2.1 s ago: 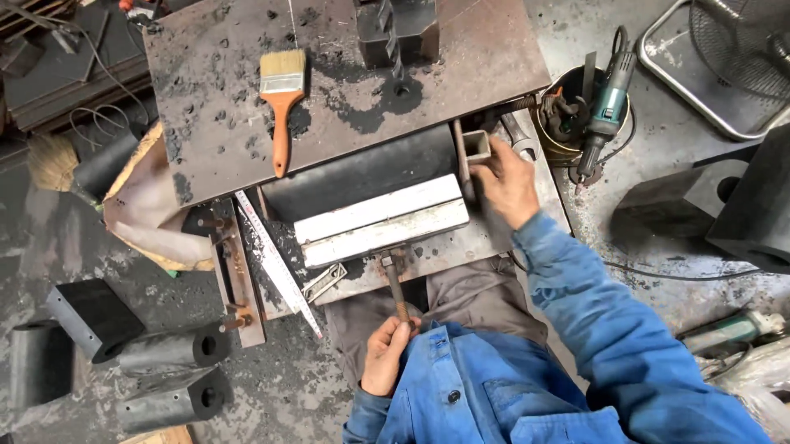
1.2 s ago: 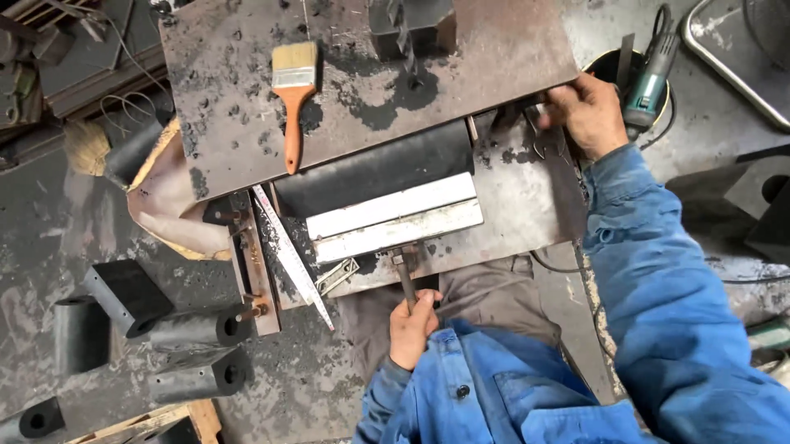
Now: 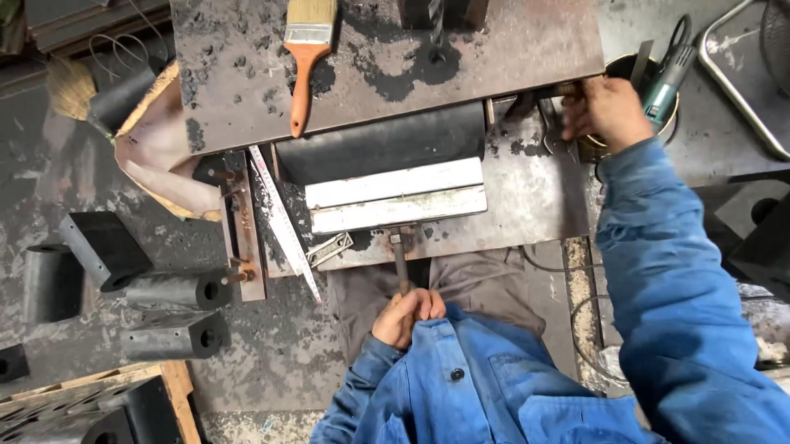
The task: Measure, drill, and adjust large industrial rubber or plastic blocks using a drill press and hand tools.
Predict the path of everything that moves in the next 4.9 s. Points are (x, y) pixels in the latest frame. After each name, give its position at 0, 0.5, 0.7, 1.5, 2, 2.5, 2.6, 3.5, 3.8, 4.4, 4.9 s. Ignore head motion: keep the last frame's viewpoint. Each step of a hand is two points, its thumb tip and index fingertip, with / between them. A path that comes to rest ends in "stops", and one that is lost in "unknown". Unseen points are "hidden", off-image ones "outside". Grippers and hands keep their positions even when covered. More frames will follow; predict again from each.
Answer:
long threaded clamp bolt: (401, 268) (399, 267) (398, 271) (396, 267) (407, 268) (416, 266) (421, 267) (412, 243) (425, 238) (418, 243) (411, 247)
open-ended steel wrench: (549, 126) (549, 126) (549, 126) (549, 126) (549, 126) (542, 127) (555, 133) (481, 273) (412, 286) (274, 317) (474, 279)
short rusty clamp bolt: (562, 90) (557, 88) (560, 100) (541, 98) (543, 100) (532, 99) stops
left hand: (410, 297)/(421, 319) (421, 298)/(414, 316) (422, 298)/(418, 314) (412, 281)/(426, 284) (426, 285)/(425, 303) (436, 279)/(443, 281) (438, 279)/(442, 281) (427, 265)/(437, 286) (448, 267)/(448, 284) (393, 271)/(419, 255) (378, 272)/(424, 255)
right hand: (592, 74)/(577, 95) (584, 73)/(570, 97) (577, 83)/(566, 93) (564, 97)/(552, 98) (574, 88)/(565, 85) (551, 134)/(570, 111) (553, 146)/(583, 124) (554, 258)/(556, 256) (491, 235)/(486, 224) (284, 313)/(285, 304) (532, 274)/(527, 267)

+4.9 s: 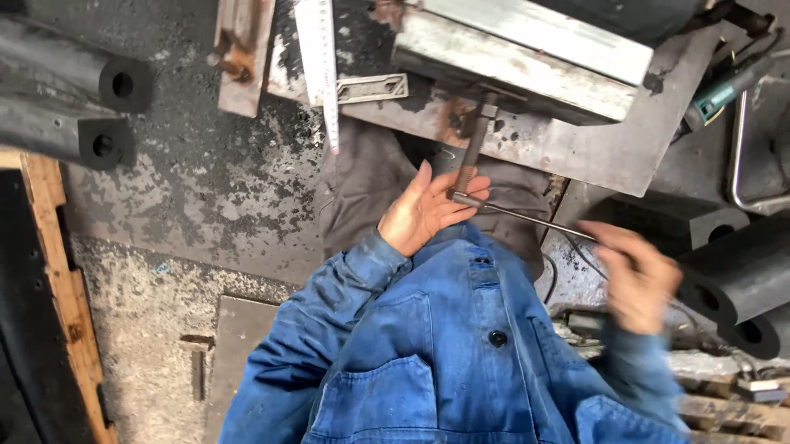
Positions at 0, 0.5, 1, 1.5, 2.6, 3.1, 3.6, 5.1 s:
long threaded clamp bolt: (473, 153) (462, 157) (483, 154) (479, 156) (470, 160) (477, 156) (466, 162) (474, 174)
open-ended steel wrench: (543, 222) (571, 236) (560, 245) (493, 245) outside outside (776, 8) (747, 148)
short rusty clamp bolt: (748, 20) (748, 20) (748, 20) (748, 20) (748, 20) outside hidden (749, 42)
left hand: (422, 164)/(475, 170) (431, 173)/(468, 171) (436, 169)/(486, 176) (424, 170)/(485, 186) (463, 172)/(496, 189) (472, 174)/(498, 188) (453, 184)/(476, 190) (446, 106)/(435, 87)
right hand: (595, 243)/(593, 234) (600, 261)/(607, 248) (568, 242)/(574, 224) (485, 253)/(483, 231) outside outside outside (747, 181)/(727, 199)

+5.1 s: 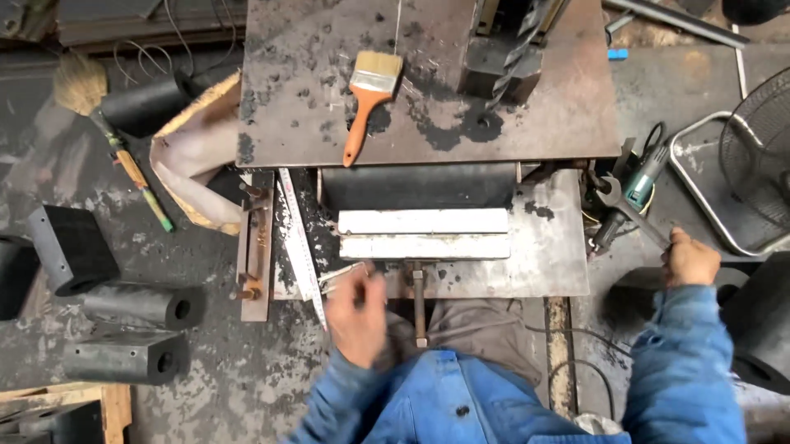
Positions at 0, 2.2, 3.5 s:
open-ended steel wrench: (634, 215) (491, 277) (491, 277)
orange-handled paintbrush: (369, 96) (313, 73) (264, 86)
drill press feed lever: hidden (777, 118) outside
left hand: (380, 276)/(370, 266) (305, 106)/(293, 100) (337, 217)/(314, 210)
right hand: (672, 228)/(666, 247) outside outside

